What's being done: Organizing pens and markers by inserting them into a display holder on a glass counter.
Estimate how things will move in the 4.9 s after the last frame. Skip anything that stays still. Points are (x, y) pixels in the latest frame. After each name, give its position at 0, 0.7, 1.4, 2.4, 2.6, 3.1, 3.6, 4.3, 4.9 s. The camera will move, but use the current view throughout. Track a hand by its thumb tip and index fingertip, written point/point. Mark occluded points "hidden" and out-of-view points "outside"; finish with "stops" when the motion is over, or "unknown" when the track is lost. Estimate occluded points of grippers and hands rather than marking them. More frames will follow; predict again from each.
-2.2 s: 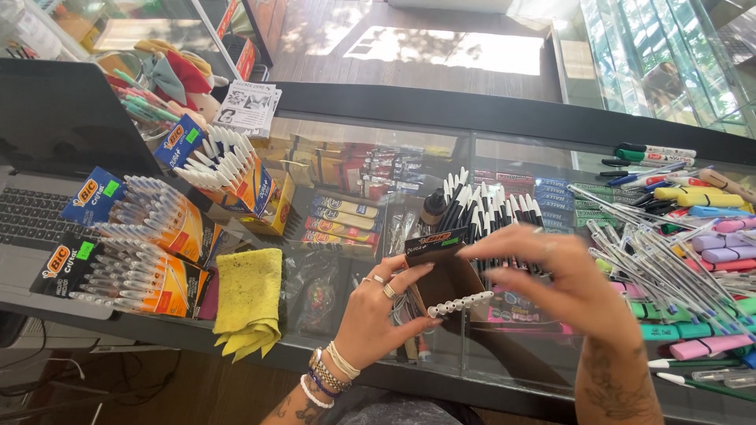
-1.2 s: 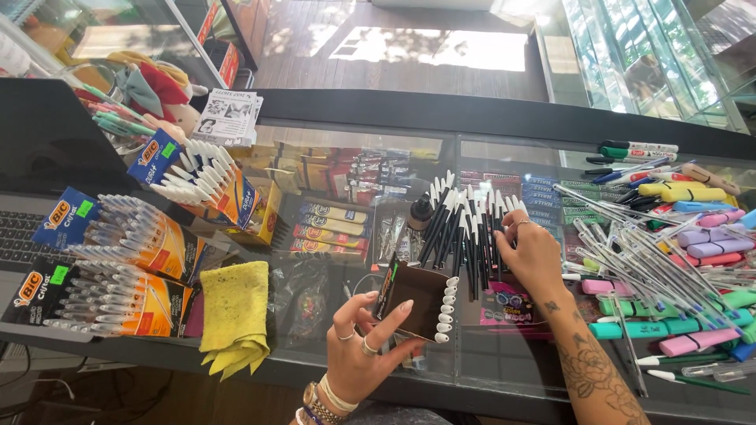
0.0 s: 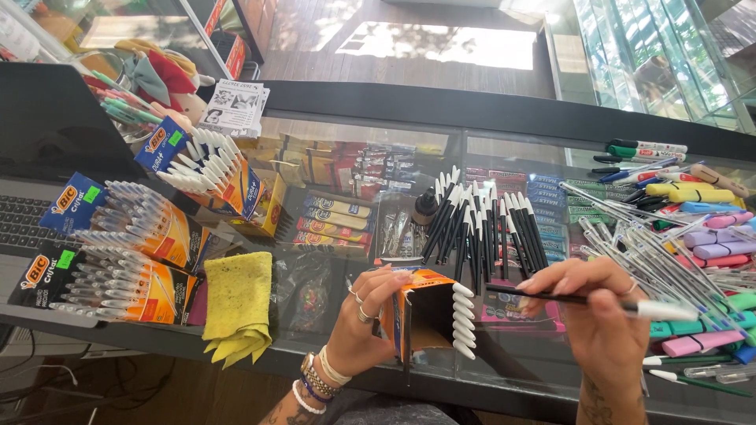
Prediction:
open cardboard BIC pen display box: (423, 315) (411, 319) (414, 319) (404, 283) stops
black pen with white cap: (587, 301) (475, 382) (448, 379) (519, 314) (531, 318) (408, 321) (401, 319) (400, 324) (410, 330)
left hand: (424, 330)/(406, 281) (413, 324)/(416, 281) (415, 313)/(432, 284) (405, 322)/(389, 242) (403, 325)/(359, 233) (399, 319)/(401, 303) (403, 312)/(399, 305) (397, 308)/(401, 301) (397, 306)/(402, 304)
right hand: (598, 293)/(562, 292) (455, 377)/(435, 342) (428, 377)/(428, 345) (528, 314)/(504, 314) (547, 322)/(525, 309) (421, 325)/(410, 306) (421, 313)/(407, 308) (422, 316)/(405, 312) (418, 326)/(400, 323)

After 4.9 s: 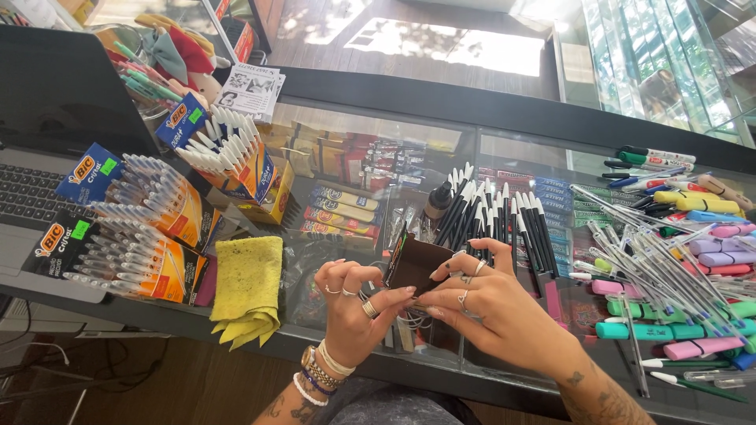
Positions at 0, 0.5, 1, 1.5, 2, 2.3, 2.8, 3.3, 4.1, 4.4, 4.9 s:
open cardboard BIC pen display box: (417, 268) (421, 274) (424, 271) (422, 274) (426, 281) stops
black pen with white cap: hidden hidden hidden (510, 184) (457, 238) (452, 242) (452, 245) (451, 253) stops
black pen with white cap: hidden hidden hidden hidden hidden hidden hidden hidden hidden (466, 208) (532, 183)
left hand: (409, 294)/(415, 292) (420, 305)/(411, 297) (422, 302)/(419, 293) (423, 313)/(365, 241) (429, 314)/(418, 247) (433, 314)/(418, 255) (432, 314)/(420, 257) (434, 314)/(419, 255) (439, 320)/(416, 258) stops
right hand: (433, 313)/(414, 310) (510, 229)/(503, 226) (456, 190)/(477, 213) (535, 161)/(532, 169) (455, 235)/(449, 240) (444, 242)/(446, 252) (447, 246)/(445, 255) (450, 252)/(443, 259) (458, 205)/(473, 220) (457, 204)/(471, 215) (530, 171)/(537, 145)

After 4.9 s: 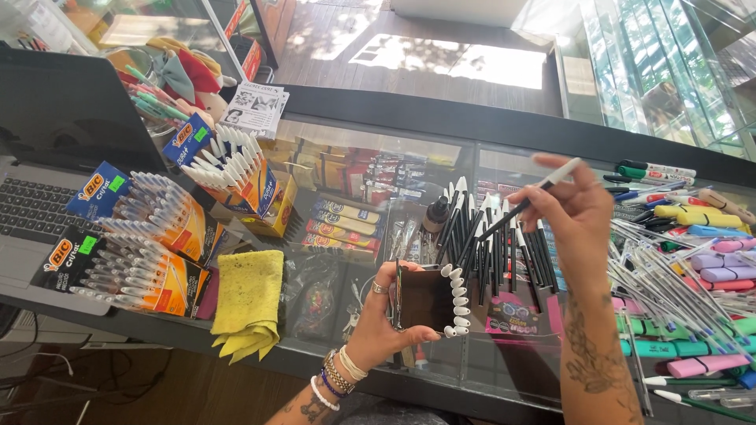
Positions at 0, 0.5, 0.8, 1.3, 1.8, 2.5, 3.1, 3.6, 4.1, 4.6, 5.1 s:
black pen with white cap: (529, 199) (460, 247) (436, 250) (441, 248) (440, 250) (444, 260) (440, 270) stops
right hand: (527, 187)/(533, 163) (460, 240)/(443, 252) (424, 256)/(437, 266) (425, 254)/(438, 252) (421, 251)/(451, 274) (420, 259)/(435, 267) (442, 277)/(436, 267) (437, 264)/(436, 268) (433, 265)/(445, 279) (514, 202)/(516, 207) (474, 200)/(489, 224)

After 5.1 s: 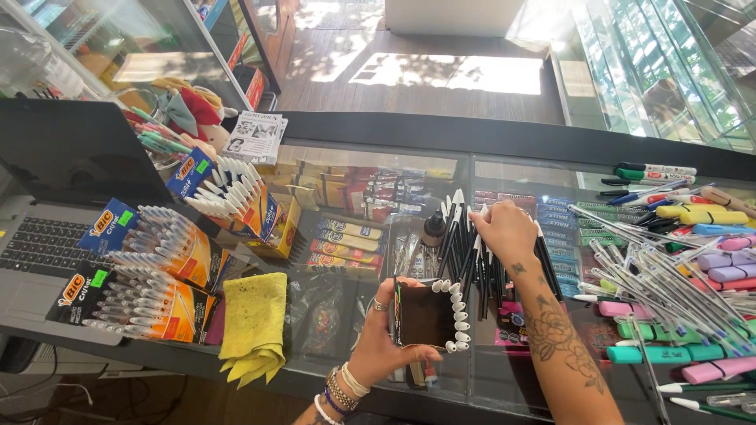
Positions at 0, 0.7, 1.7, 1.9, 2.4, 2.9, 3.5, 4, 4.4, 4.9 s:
black pen with white cap: (478, 234) (489, 229) (443, 364) (496, 339) (460, 317) (439, 332) (437, 340) stops
left hand: (442, 355)/(417, 290) (437, 365)/(413, 273) (443, 382)/(450, 410) (444, 392)/(445, 415) (430, 373)/(374, 283) (428, 341)/(389, 267) (430, 344)/(392, 272) (432, 345)/(393, 271) (430, 345)/(394, 273) (432, 347)/(403, 284)
right hand: (471, 212)/(489, 235) (490, 206)/(504, 222) (440, 368)/(418, 378) (532, 310)/(498, 331) (465, 321)/(448, 314) (427, 348)/(422, 344) (430, 351)/(439, 355) (427, 346)/(438, 356) (430, 348)/(434, 356) (428, 288)/(425, 271)

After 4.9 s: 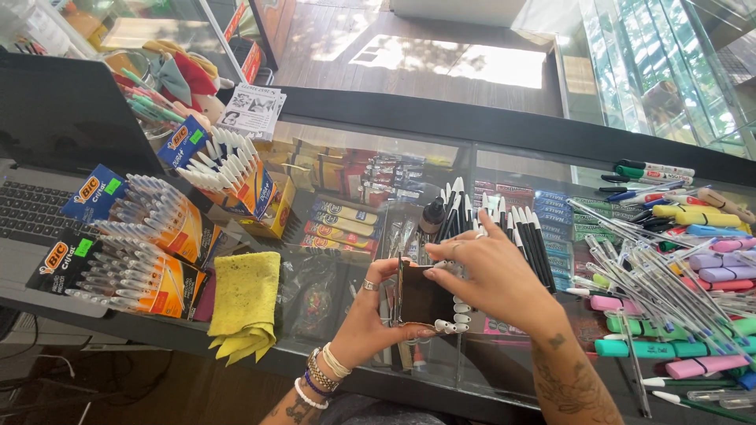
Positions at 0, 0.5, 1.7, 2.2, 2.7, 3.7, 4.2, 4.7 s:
black pen with white cap: hidden hidden hidden hidden hidden (580, 308) (496, 358) (491, 384)
left hand: (429, 331)/(403, 267) (427, 333)/(405, 267) (450, 402)/(451, 400) unknown
right hand: (429, 271)/(426, 254) (433, 261)/(423, 260) (477, 229)/(481, 196) (529, 255)/(536, 252) (475, 249)/(496, 256) (548, 303)/(618, 291) (472, 373)/(518, 343) (544, 374)/(501, 340)

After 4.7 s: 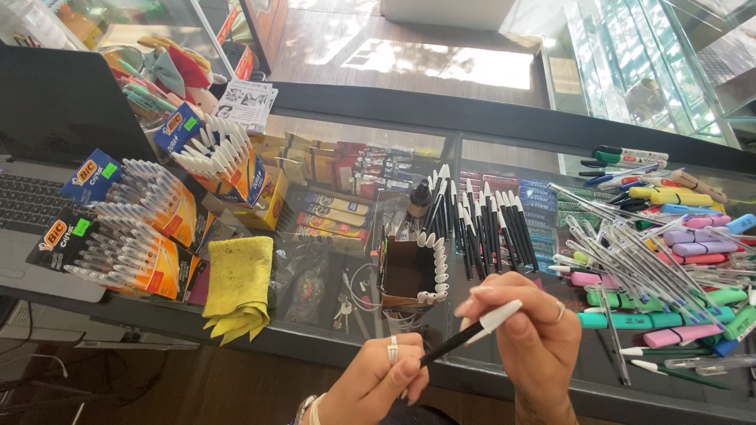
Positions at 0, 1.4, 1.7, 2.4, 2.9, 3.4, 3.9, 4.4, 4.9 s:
black pen with white cap: (468, 335) (410, 293) (410, 297) (409, 298) (410, 299) (410, 299) (410, 299) (410, 299) hidden
black pen with white cap: hidden hidden hidden hidden hidden (480, 231) (479, 248) (513, 275) (430, 304)
left hand: (412, 358)/(412, 399) (406, 309)/(401, 278) (404, 297)/(392, 279) (408, 297)/(387, 280) (416, 324)/(359, 251) (418, 318)/(363, 244) (415, 320)/(360, 234) (396, 306)/(402, 300) (399, 305)/(395, 305)
right hand: (513, 317)/(476, 293) (417, 292)/(406, 289) (416, 296)/(405, 295) (414, 295)/(406, 302) (510, 237)/(505, 237) (467, 225)/(480, 236) (484, 223)/(503, 220) (505, 245)/(507, 243) (429, 308)/(421, 273)

